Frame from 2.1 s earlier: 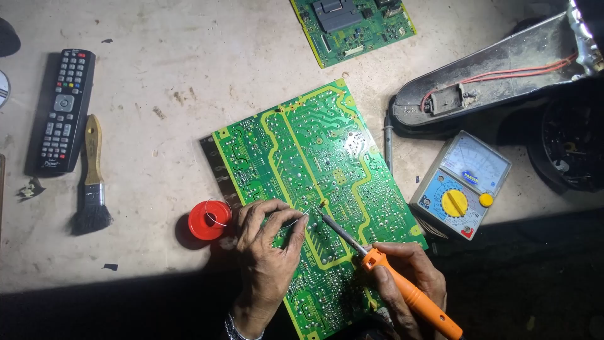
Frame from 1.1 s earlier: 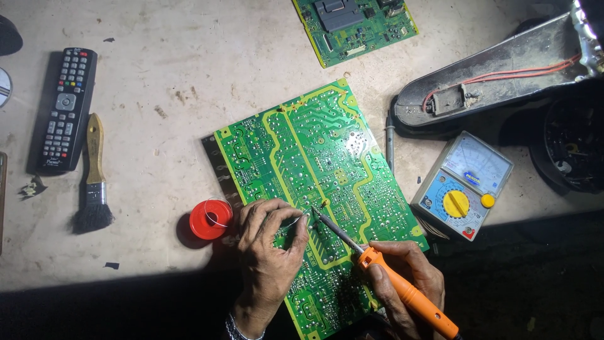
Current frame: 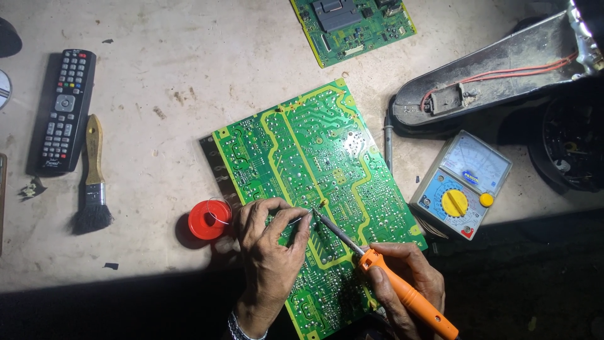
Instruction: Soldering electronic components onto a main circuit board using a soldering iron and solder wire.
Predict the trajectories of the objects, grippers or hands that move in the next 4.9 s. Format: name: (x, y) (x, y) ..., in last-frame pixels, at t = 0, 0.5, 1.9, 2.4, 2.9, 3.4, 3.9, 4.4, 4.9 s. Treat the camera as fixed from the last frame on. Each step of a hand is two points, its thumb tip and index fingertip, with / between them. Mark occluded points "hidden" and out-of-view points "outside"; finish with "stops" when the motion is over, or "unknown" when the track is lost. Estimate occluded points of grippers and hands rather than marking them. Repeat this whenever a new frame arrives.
orange soldering iron: (393, 280) (397, 282) (449, 277) (450, 278) (442, 279) (440, 295) (434, 301) (428, 299) (426, 299)
solder wire: (299, 219) (294, 217) (316, 195) (314, 206) (296, 225) (321, 237) (335, 233) (333, 230) (329, 231)
left hand: (309, 212)/(304, 211) (297, 216)/(293, 216) (313, 200)/(313, 195) (315, 206)/(313, 203) (296, 229)/(292, 226) (322, 241)/(320, 235) (335, 235)/(333, 231) (334, 233)/(331, 229) (328, 234)/(327, 231)
right hand: (372, 265)/(369, 252) (379, 268)/(373, 252) (437, 263)/(433, 245) (439, 266)/(434, 246) (431, 266)/(429, 247) (428, 282)/(423, 262) (420, 287)/(416, 267) (411, 286)/(408, 268) (412, 286)/(408, 268)

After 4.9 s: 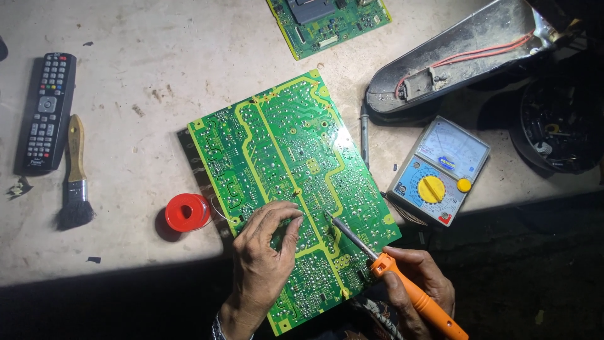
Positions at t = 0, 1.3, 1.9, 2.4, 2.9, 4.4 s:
solder wire: (301, 215) (300, 220) (305, 218) (308, 217) (310, 217) (320, 210)
left hand: (300, 218)/(299, 215) (300, 222)/(299, 219) (305, 219)/(304, 216) (308, 218)/(306, 213) (310, 218)/(307, 214) (319, 212)/(318, 209)

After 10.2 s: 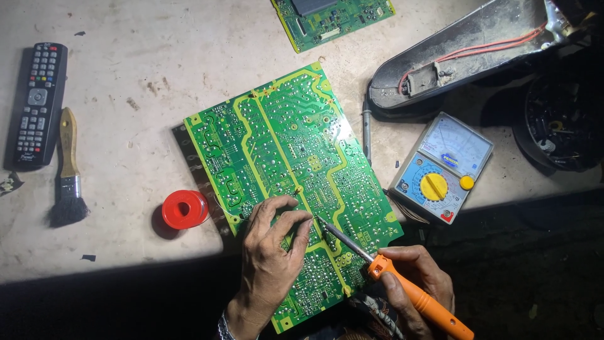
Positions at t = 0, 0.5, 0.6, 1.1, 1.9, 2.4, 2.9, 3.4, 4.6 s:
orange soldering iron: (400, 282) (400, 282) (400, 282) (398, 284) (422, 222) (408, 208) (383, 280) (377, 279) (374, 280)
solder wire: (311, 218) (311, 218) (311, 218) (292, 215) (236, 221) (231, 213) (285, 220) stops
large green circuit board: (295, 194) (295, 194) (295, 194) (295, 194) (297, 194) (289, 182) stops
left hand: (310, 219)/(308, 215) (311, 220)/(309, 216) (312, 220)/(309, 215) (294, 219)/(291, 212) (237, 228)/(235, 222) (232, 217)/(226, 213) (285, 226)/(284, 214) stops
right hand: (384, 270)/(380, 254) (382, 273)/(379, 255) (383, 271)/(380, 256) (380, 272)/(377, 257) (420, 218)/(416, 197) (401, 201)/(399, 183) (369, 271)/(363, 255) (363, 270)/(358, 252) (359, 271)/(357, 255)

